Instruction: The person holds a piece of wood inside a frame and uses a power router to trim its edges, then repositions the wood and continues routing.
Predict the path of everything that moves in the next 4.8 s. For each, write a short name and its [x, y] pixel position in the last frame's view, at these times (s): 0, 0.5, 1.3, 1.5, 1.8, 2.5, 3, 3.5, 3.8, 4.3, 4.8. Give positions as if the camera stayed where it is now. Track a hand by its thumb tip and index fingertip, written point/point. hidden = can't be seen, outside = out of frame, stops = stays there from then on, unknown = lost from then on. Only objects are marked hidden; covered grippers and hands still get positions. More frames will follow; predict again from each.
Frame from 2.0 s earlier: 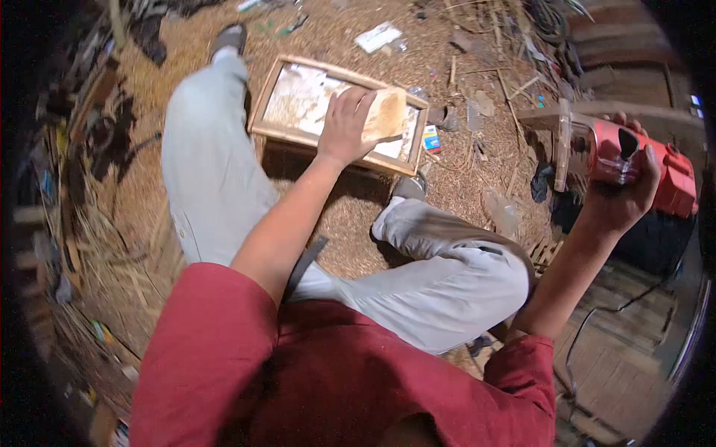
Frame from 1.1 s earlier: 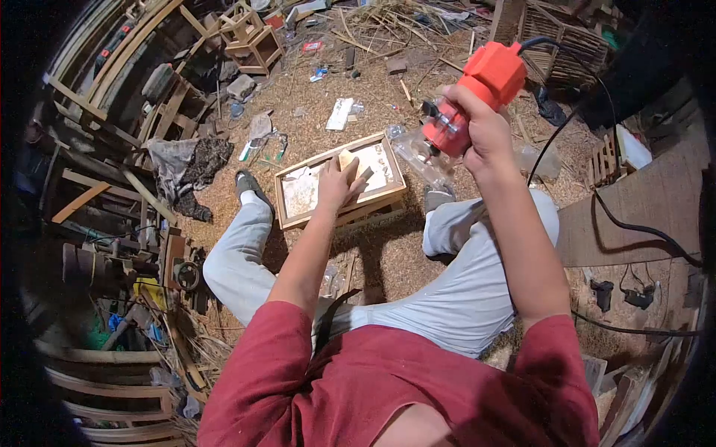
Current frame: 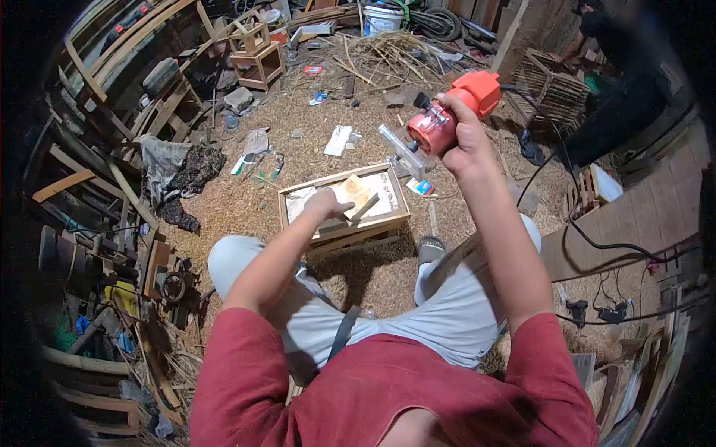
red corded trim router: [445, 121] [428, 132] [434, 151] [433, 158] [432, 159] [420, 159] [399, 149] [377, 160] [373, 166] stops
left hand: [354, 208]/[331, 210] [354, 215]/[332, 196] [354, 228]/[341, 190] [357, 230]/[341, 188] [357, 229]/[341, 186] [365, 212]/[342, 184] [369, 214]/[338, 181] stops
right hand: [439, 95]/[442, 98] [421, 121]/[411, 123] [425, 140]/[424, 143] [421, 150]/[421, 153] [421, 154]/[420, 150] [405, 153]/[410, 151] [386, 147]/[391, 142] [364, 163]/[371, 153] [358, 168]/[367, 157] [360, 169]/[370, 155] [358, 166]/[368, 151]

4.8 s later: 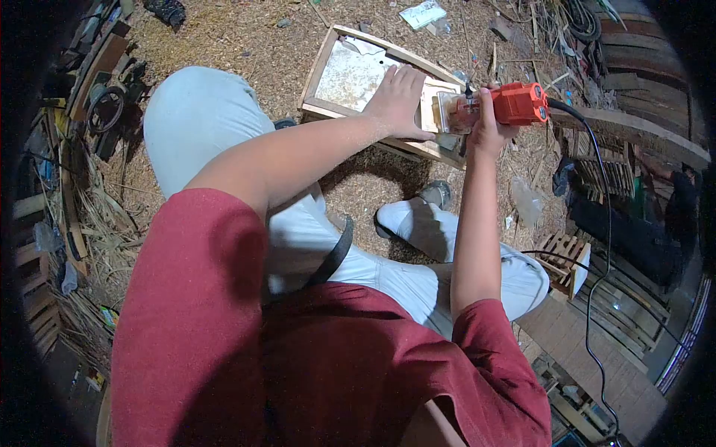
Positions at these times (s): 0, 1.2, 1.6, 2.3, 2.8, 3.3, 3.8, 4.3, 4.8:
red corded trim router: [494, 108] [495, 116] [494, 106] [495, 113] [495, 119] [524, 125] [488, 111] [482, 110] [479, 108]
right hand: [481, 91]/[503, 87] [481, 100]/[507, 97] [477, 88]/[506, 84] [479, 96]/[509, 91] [480, 102]/[510, 97] [517, 103]/[528, 106] [475, 93]/[496, 89] [470, 93]/[489, 90] [466, 89]/[484, 85]

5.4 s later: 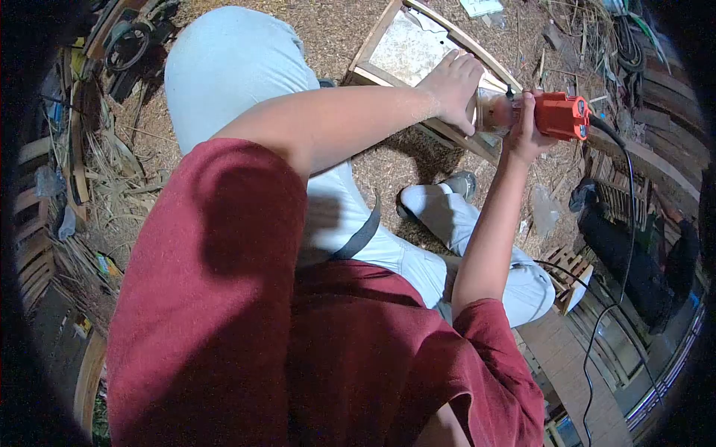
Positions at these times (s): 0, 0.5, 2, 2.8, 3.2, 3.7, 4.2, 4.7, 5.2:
red corded trim router: [535, 114] [546, 122] [544, 116] [537, 106] [539, 105] [546, 108] [578, 141] [575, 145] [570, 143]
right hand: [527, 94]/[548, 93] [546, 102]/[563, 104] [538, 96]/[550, 99] [529, 85]/[548, 88] [532, 84]/[553, 87] [538, 86]/[566, 91] [582, 130]/[589, 128] [593, 145]/[580, 125] [573, 127]/[573, 123]

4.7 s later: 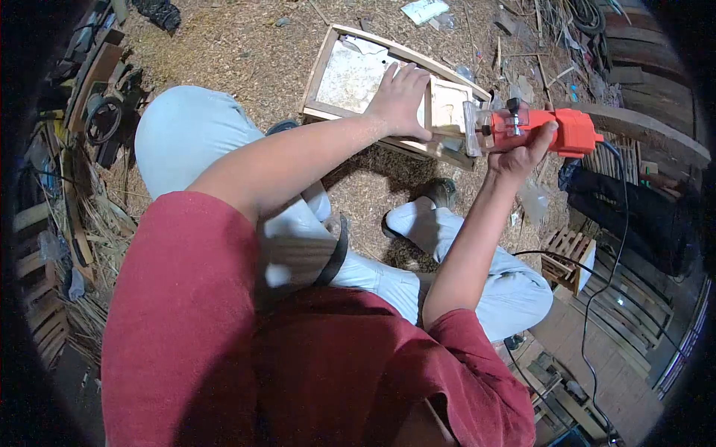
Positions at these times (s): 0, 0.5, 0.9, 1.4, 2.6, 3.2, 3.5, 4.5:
red corded trim router: [533, 130] [528, 128] [535, 143] [508, 140] [500, 142] [501, 146] [502, 152] [533, 122]
left hand: [427, 136]/[424, 73] [425, 134]/[424, 74] [429, 135]/[424, 73] [557, 156]/[529, 85] [551, 157]/[532, 90] [551, 169]/[534, 98] [553, 173]/[542, 106] [549, 31]/[517, 30]
right hand: [550, 125]/[535, 107] [526, 111]/[528, 107] [551, 130]/[537, 122] [474, 124]/[492, 113] [460, 138]/[482, 118] [460, 144]/[482, 121] [458, 146]/[479, 122] [510, 105]/[532, 98]

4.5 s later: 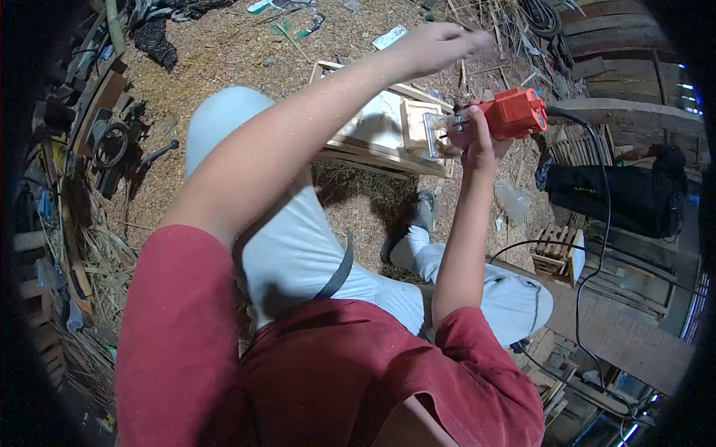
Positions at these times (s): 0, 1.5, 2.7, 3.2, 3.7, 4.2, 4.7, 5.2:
red corded trim router: [491, 120] [457, 116] stops
left hand: [487, 42]/[467, 47] [414, 154]/[405, 94] [408, 148]/[402, 97] stops
right hand: [469, 109]/[487, 100] [444, 103]/[460, 98] stops

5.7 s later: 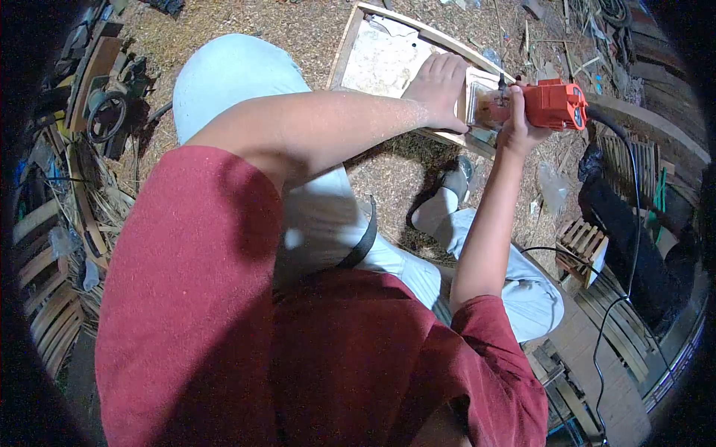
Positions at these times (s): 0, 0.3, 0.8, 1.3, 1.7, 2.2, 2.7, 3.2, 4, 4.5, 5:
red corded trim router: [526, 106] [526, 112] [527, 99] [526, 112] [526, 104] [528, 101] [546, 112] [528, 103] [527, 105] [556, 122] [543, 123]
left hand: [464, 122]/[462, 62] [462, 122]/[463, 61] [465, 126]/[465, 61] [462, 124]/[463, 61] [466, 126]/[464, 61] [466, 126]/[464, 62] [466, 125]/[467, 59] [466, 126]/[469, 56] [465, 125]/[471, 63] [468, 128]/[470, 63] [468, 141]/[462, 65]
right hand: [513, 88]/[531, 86] [514, 91]/[530, 91] [515, 80]/[531, 81] [514, 93]/[534, 94] [513, 84]/[533, 84] [517, 82]/[536, 81] [533, 91]/[559, 89] [512, 83]/[541, 81] [513, 84]/[538, 84] [549, 100]/[566, 101] [535, 103]/[549, 102]

